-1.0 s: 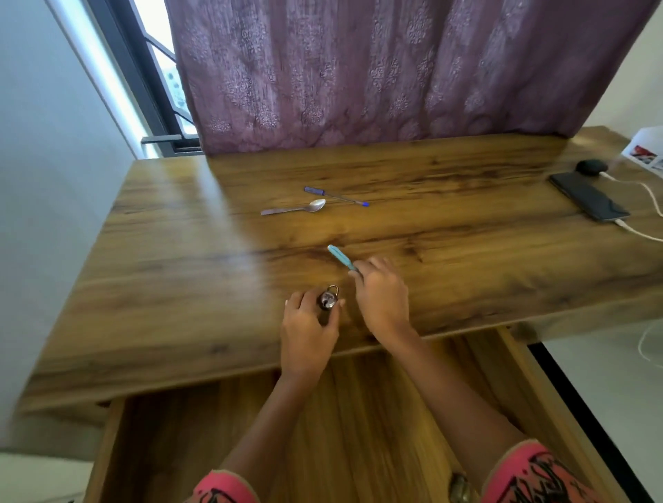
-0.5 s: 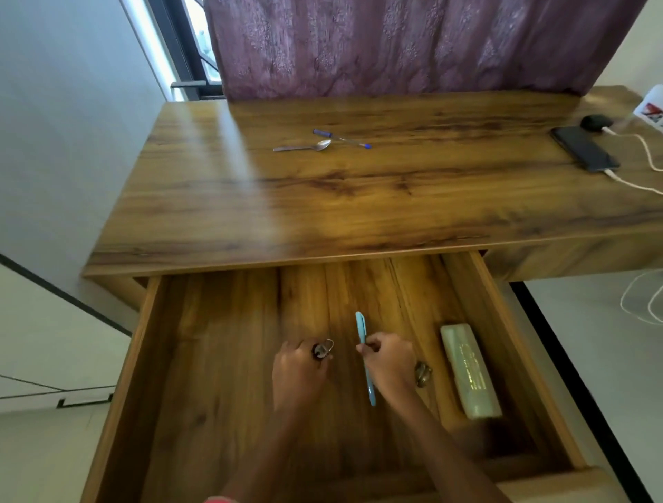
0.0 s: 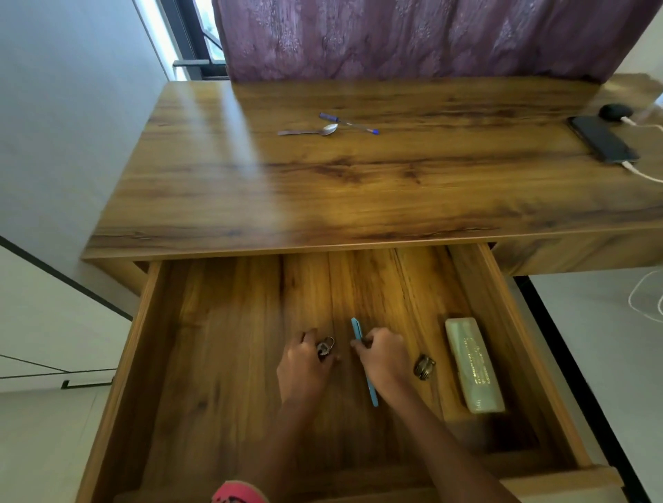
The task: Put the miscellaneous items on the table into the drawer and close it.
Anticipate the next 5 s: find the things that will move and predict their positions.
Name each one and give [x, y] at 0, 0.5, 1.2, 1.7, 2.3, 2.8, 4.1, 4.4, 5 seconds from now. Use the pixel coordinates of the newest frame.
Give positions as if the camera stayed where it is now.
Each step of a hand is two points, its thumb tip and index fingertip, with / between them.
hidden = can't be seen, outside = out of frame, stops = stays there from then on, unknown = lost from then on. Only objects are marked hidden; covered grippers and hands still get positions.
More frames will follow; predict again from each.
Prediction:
light blue pen: [365, 361] [368, 343] stops
metal spoon: [309, 132] [309, 132] [309, 130] [276, 156] [205, 351] [213, 358] [191, 452] stops
ballpoint pen with dark blue cap: [349, 124] [349, 124] [345, 123] [325, 160] [263, 359] [256, 363] [237, 449] stops
wooden desk drawer: [331, 371] [331, 371] [331, 371] [331, 371] [331, 371] [331, 371] [336, 326] [337, 322] [332, 289]
left hand: [335, 345]/[316, 324] [307, 174]/[305, 162] [291, 134]/[295, 132] [277, 169]/[272, 169] [210, 365]/[207, 365] [219, 372]/[213, 376] outside outside/[274, 496] [300, 418]/[274, 355]
right hand: [355, 332]/[360, 336] [341, 158]/[343, 162] [356, 127]/[353, 125] [328, 167]/[328, 172] [262, 356]/[266, 355] [257, 363]/[263, 362] outside/[377, 489] outside/[375, 466] [319, 409]/[355, 345]

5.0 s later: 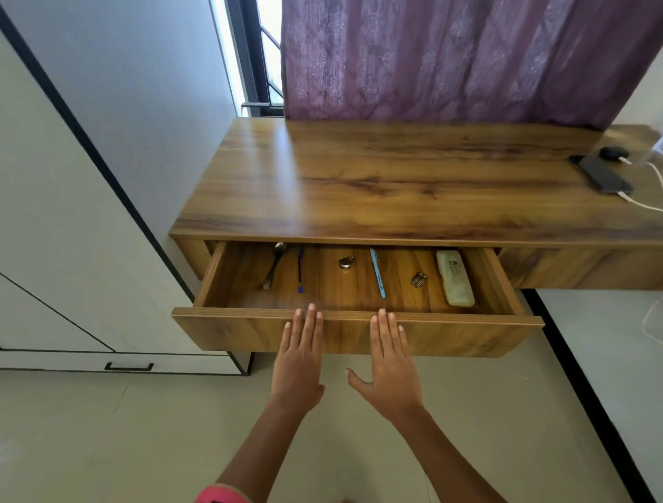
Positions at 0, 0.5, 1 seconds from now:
left hand: [327, 369]/[313, 307] [339, 305]/[319, 254] [339, 287]/[317, 248]
right hand: [344, 361]/[376, 314] [345, 299]/[369, 264] [349, 273]/[370, 246]

